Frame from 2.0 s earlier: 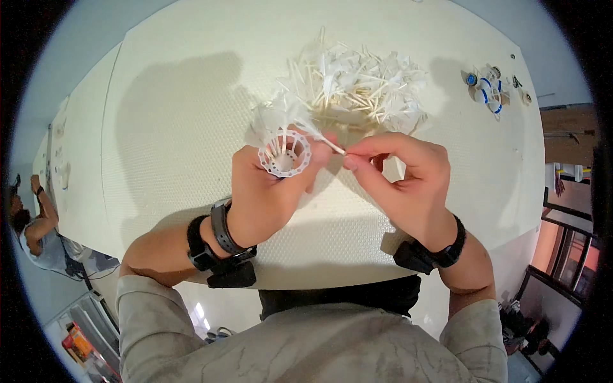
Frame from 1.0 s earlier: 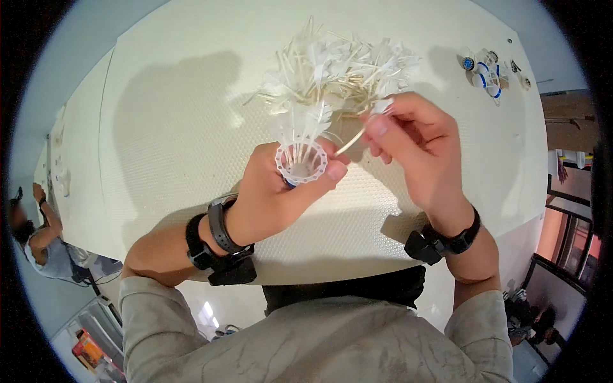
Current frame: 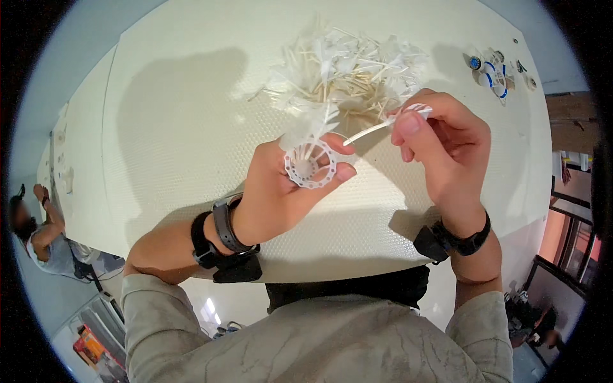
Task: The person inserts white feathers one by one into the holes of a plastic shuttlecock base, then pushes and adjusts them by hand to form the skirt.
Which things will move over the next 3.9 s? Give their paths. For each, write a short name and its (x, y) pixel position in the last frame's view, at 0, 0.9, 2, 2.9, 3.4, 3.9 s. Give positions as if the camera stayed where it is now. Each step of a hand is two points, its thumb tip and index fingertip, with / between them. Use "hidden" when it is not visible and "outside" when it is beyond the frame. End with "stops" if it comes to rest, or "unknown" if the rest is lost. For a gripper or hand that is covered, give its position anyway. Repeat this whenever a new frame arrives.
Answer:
white plastic shuttlecock base with feathers: (309, 164) (320, 180) (326, 187) (327, 192) (330, 187) (335, 189)
white feather: (387, 124) (377, 145) (361, 160) (357, 169) (359, 164) hidden
left hand: (348, 174)/(340, 158) (352, 189)/(344, 166) (352, 193)/(347, 169) (355, 196)/(346, 175) (353, 188)/(343, 158) (351, 202)/(339, 140)
right hand: (395, 125)/(397, 117) (393, 147)/(392, 140) (367, 166)/(372, 159) (357, 172)/(365, 176) (357, 173)/(368, 161) (346, 195)/(352, 172)

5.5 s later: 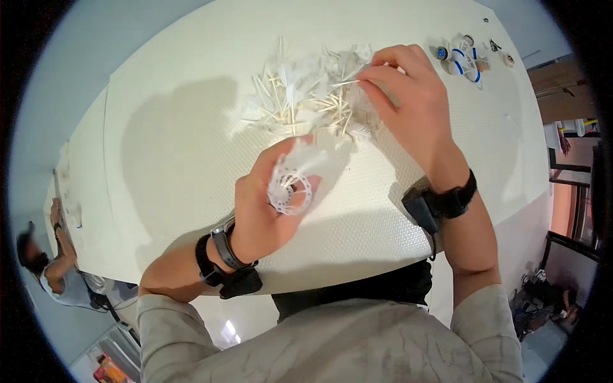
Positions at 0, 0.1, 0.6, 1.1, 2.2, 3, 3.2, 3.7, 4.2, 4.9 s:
white plastic shuttlecock base with feathers: (289, 190) (274, 186) (255, 166) (268, 181) (277, 180) (270, 172) (272, 169) (294, 180) (306, 190) (311, 196)
white feather: (337, 83) (342, 85) (310, 146) (313, 161) (340, 139) (333, 147) (329, 142) (351, 139) (337, 154) (323, 168)
left hand: (308, 178)/(304, 145) (301, 174)/(300, 154) (288, 154)/(294, 149) (305, 175)/(303, 166) (320, 189)/(306, 173) (297, 169)/(308, 179) (302, 168)/(310, 175) (322, 186)/(315, 164) (331, 199)/(319, 168) (336, 208)/(328, 179)
right hand: (370, 84)/(370, 77) (374, 88)/(374, 81) (340, 148)/(340, 145) (332, 165)/(334, 159) (345, 139)/(349, 136) (348, 141)/(338, 134) (341, 143)/(329, 128) (367, 134)/(365, 130) (351, 149)/(351, 143) (335, 166)/(338, 163)

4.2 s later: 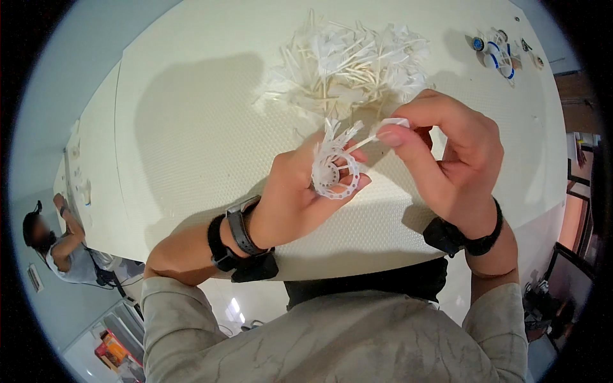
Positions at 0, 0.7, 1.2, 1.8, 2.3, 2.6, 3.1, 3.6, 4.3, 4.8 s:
white plastic shuttlecock base with feathers: (334, 173) (339, 181) (338, 180) (337, 178) (330, 169) (329, 166) (326, 163) (288, 136) (309, 153) (312, 155)
white feather: (375, 136) (358, 151) (361, 152) (355, 151) hidden hidden hidden hidden hidden hidden
white feather: hidden hidden hidden hidden hidden hidden hidden (382, 91) (357, 147) (361, 138)
left hand: (361, 185)/(351, 150) (365, 196)/(360, 163) (364, 194)/(359, 159) (357, 181)/(353, 155) (354, 178)/(346, 153) (358, 181)/(345, 157) (354, 177)/(346, 161) (323, 136)/(327, 145) (346, 170)/(354, 160) (349, 162)/(348, 154)
right hand: (391, 133)/(392, 126) (371, 149)/(376, 146) (373, 150)/(376, 149) (364, 153)/(370, 156) (370, 133)/(375, 126) (415, 61)/(407, 44) (403, 62)/(397, 49) (410, 76)/(412, 64) (381, 120)/(372, 113) (364, 153)/(368, 140)

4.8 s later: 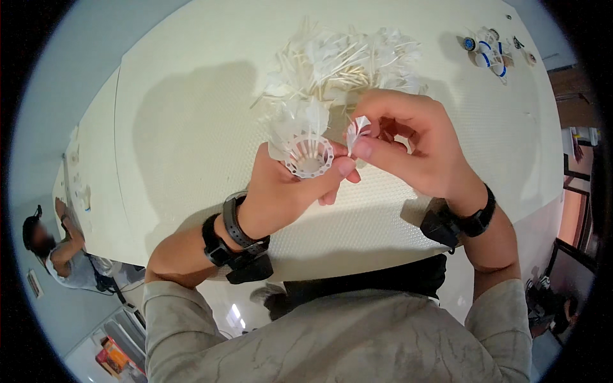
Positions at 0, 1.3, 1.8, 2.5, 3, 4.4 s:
white plastic shuttlecock base with feathers: (307, 155) (330, 167) (332, 168) (337, 175) (331, 172) (335, 176)
white feather: (354, 138) (375, 121) (376, 125) (373, 128) (371, 138) (360, 142)
left hand: (344, 162)/(342, 154) (354, 180)/(343, 174) (355, 181)/(353, 169) (358, 190)/(355, 171) (357, 188)/(357, 161) (358, 189)/(348, 172)
right hand: (357, 151)/(361, 139) (387, 120)/(390, 114) (390, 126)/(395, 116) (386, 126)/(399, 128) (385, 140)/(398, 140) (370, 145)/(381, 148)

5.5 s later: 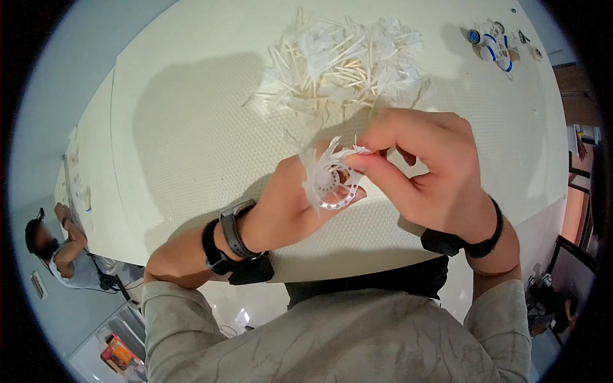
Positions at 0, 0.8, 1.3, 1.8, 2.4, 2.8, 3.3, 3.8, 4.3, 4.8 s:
white plastic shuttlecock base with feathers: (333, 184) (313, 159) (319, 153) (315, 153) (286, 139) (287, 143) (288, 153) (286, 157) (300, 156) (324, 166)
white feather: hidden hidden hidden hidden (341, 142) (357, 115) (350, 113) (357, 123) (370, 115) (376, 126)
left hand: (355, 195)/(353, 169) (342, 169)/(336, 162) (341, 171)/(342, 156) (338, 170)/(340, 157) (311, 131)/(332, 153) (323, 145)/(331, 156) (328, 154)/(321, 155) (327, 158)/(325, 159) (338, 159)/(328, 146) (339, 180)/(339, 139)
right hand: (362, 158)/(377, 154) (384, 92)/(384, 84) (394, 69)/(380, 61) (389, 66)/(383, 55) (375, 144)/(362, 131) (360, 132)/(352, 75) (359, 149)/(358, 127) (354, 140)/(357, 127) (367, 123)/(367, 116) (386, 126)/(382, 120)

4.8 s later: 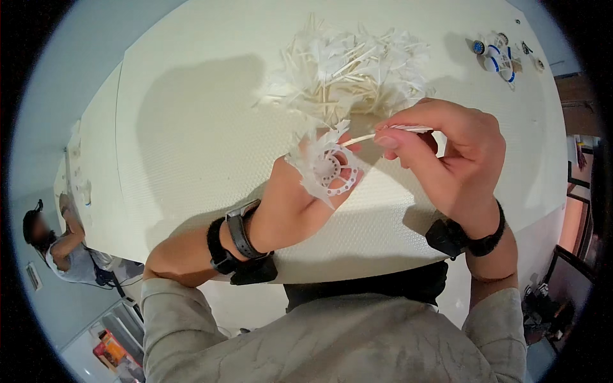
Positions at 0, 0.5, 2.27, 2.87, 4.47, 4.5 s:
white plastic shuttlecock base with feathers: (331, 169) (334, 172) (337, 181) (335, 181) stops
white feather: (385, 132) (386, 134) (373, 149) (371, 147) hidden hidden
left hand: (345, 184)/(346, 144) (348, 185)/(350, 147) (352, 193)/(354, 171) (355, 194)/(349, 176) (349, 191)/(342, 184) (351, 190)/(343, 185)
right hand: (394, 133)/(391, 126) (395, 134)/(391, 127) (378, 153)/(384, 150) (377, 155)/(381, 150) (386, 90)/(388, 71) (386, 78)/(387, 58)

